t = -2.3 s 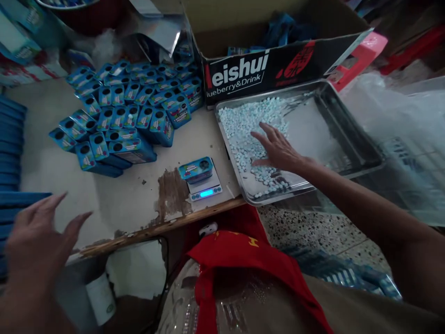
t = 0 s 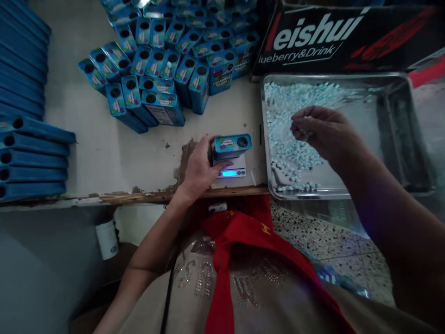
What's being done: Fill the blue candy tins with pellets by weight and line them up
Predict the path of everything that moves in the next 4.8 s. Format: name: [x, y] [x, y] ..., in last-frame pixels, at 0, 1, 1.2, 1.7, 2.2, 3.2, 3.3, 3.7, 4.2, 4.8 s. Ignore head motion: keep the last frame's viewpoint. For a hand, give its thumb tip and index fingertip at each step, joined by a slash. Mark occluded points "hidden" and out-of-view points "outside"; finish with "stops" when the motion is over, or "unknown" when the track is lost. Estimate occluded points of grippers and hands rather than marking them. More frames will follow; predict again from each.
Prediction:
blue candy tin: [231, 147] [297, 112] [283, 102] [226, 147] [231, 147] [231, 147] [231, 147] [231, 147] [231, 147] [235, 146]
handful of pale blue pellets: [303, 133] [291, 127] [288, 126] [306, 127] [343, 126] [318, 123] [309, 123] hidden hidden hidden
left hand: [229, 159]/[218, 139] [292, 109]/[301, 112] [283, 112]/[272, 92] [234, 156]/[216, 136] [169, 157]/[152, 147] [199, 165]/[185, 149] [202, 166]/[191, 150] [201, 163]/[188, 145] [222, 160]/[209, 140] [235, 154]/[237, 138]

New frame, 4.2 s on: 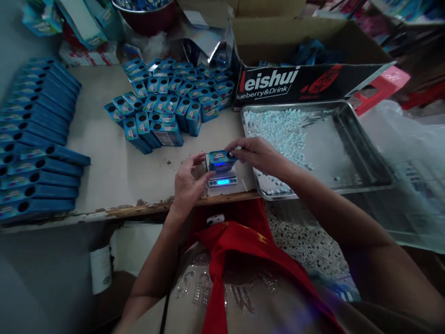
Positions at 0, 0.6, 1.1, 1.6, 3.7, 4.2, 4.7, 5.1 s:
blue candy tin: [220, 161] [226, 158] [40, 121] [65, 151] [65, 144] stops
blue candy tin: [167, 133] [167, 133] [167, 133] [164, 136] [221, 159] stops
handful of pale blue pellets: hidden hidden hidden hidden hidden [293, 152] [277, 153] [245, 144]
left hand: [216, 170]/[204, 154] [227, 165]/[227, 152] [58, 113]/[38, 106] [72, 147]/[71, 141] unknown
right hand: [230, 153]/[228, 156] [255, 134]/[251, 141] [205, 141]/[200, 134] [165, 137]/[164, 142] [267, 162]/[264, 161] [291, 148]/[291, 148] [265, 154]/[270, 154] [239, 148]/[236, 152]

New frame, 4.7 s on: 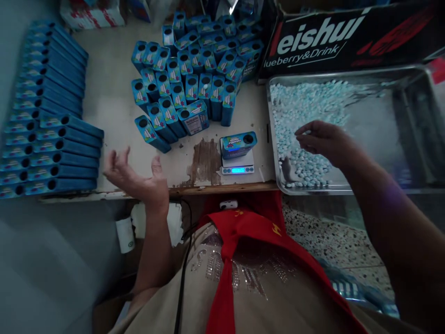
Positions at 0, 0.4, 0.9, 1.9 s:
handful of pale blue pellets: [306, 139] [269, 127] hidden hidden
left hand: [159, 154]/[134, 149] [190, 166]/[189, 158] [180, 165]/[179, 157] [201, 166]/[205, 158]
right hand: [291, 140]/[296, 140] [260, 133]/[257, 138] [249, 139]/[238, 139] [272, 140]/[271, 139]

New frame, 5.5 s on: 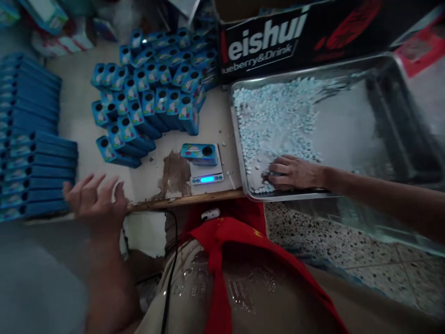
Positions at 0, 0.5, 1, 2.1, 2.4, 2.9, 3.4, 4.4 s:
blue candy tin: [199, 154] [199, 154] [212, 148] [271, 127] [247, 122] [193, 159] [199, 160] [199, 160]
handful of pale blue pellets: [273, 174] [290, 143] [266, 116] hidden hidden hidden hidden hidden
left hand: [129, 187]/[123, 180] [169, 169]/[153, 153] [219, 156]/[208, 138] [278, 136]/[272, 120] [253, 134]/[238, 116] [196, 174]/[176, 145] [156, 170]/[145, 165] [157, 175]/[146, 166]
right hand: [269, 184]/[271, 182] [282, 122]/[292, 138] [251, 90]/[241, 122] [378, 34]/[326, 93] [342, 102]/[344, 110] [258, 152]/[262, 153] [243, 153]/[235, 155] [203, 159]/[195, 168]

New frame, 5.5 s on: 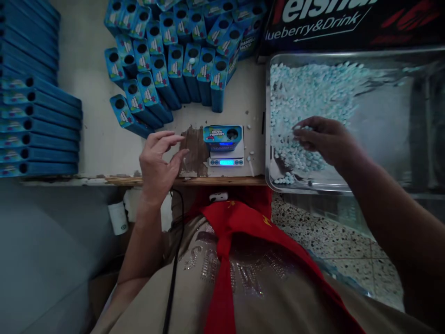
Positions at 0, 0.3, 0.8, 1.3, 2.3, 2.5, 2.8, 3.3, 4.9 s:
left hand: [188, 149]/[181, 140] [198, 147]/[191, 133] [174, 149]/[166, 135] [178, 151]/[169, 137] [189, 186]/[190, 179] [191, 194]/[193, 186] [192, 196]/[196, 192] [202, 189]/[201, 184] unknown
right hand: [288, 136]/[297, 133] [282, 136]/[292, 136] [231, 140]/[226, 138] [265, 113]/[264, 110] [300, 140]/[295, 145] [310, 146]/[301, 149] [301, 153]/[298, 150] [253, 216]/[258, 221] [276, 194]/[279, 198]

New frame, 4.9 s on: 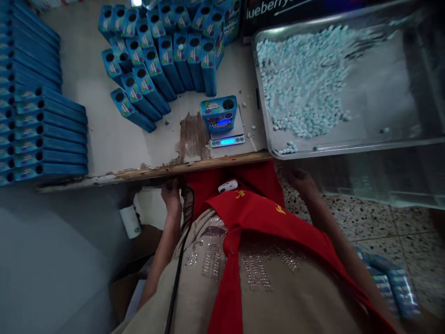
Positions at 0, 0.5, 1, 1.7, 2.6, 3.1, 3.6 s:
blue candy tin: [219, 114] [219, 114] [219, 114] [219, 114] [217, 115] outside [63, 95]

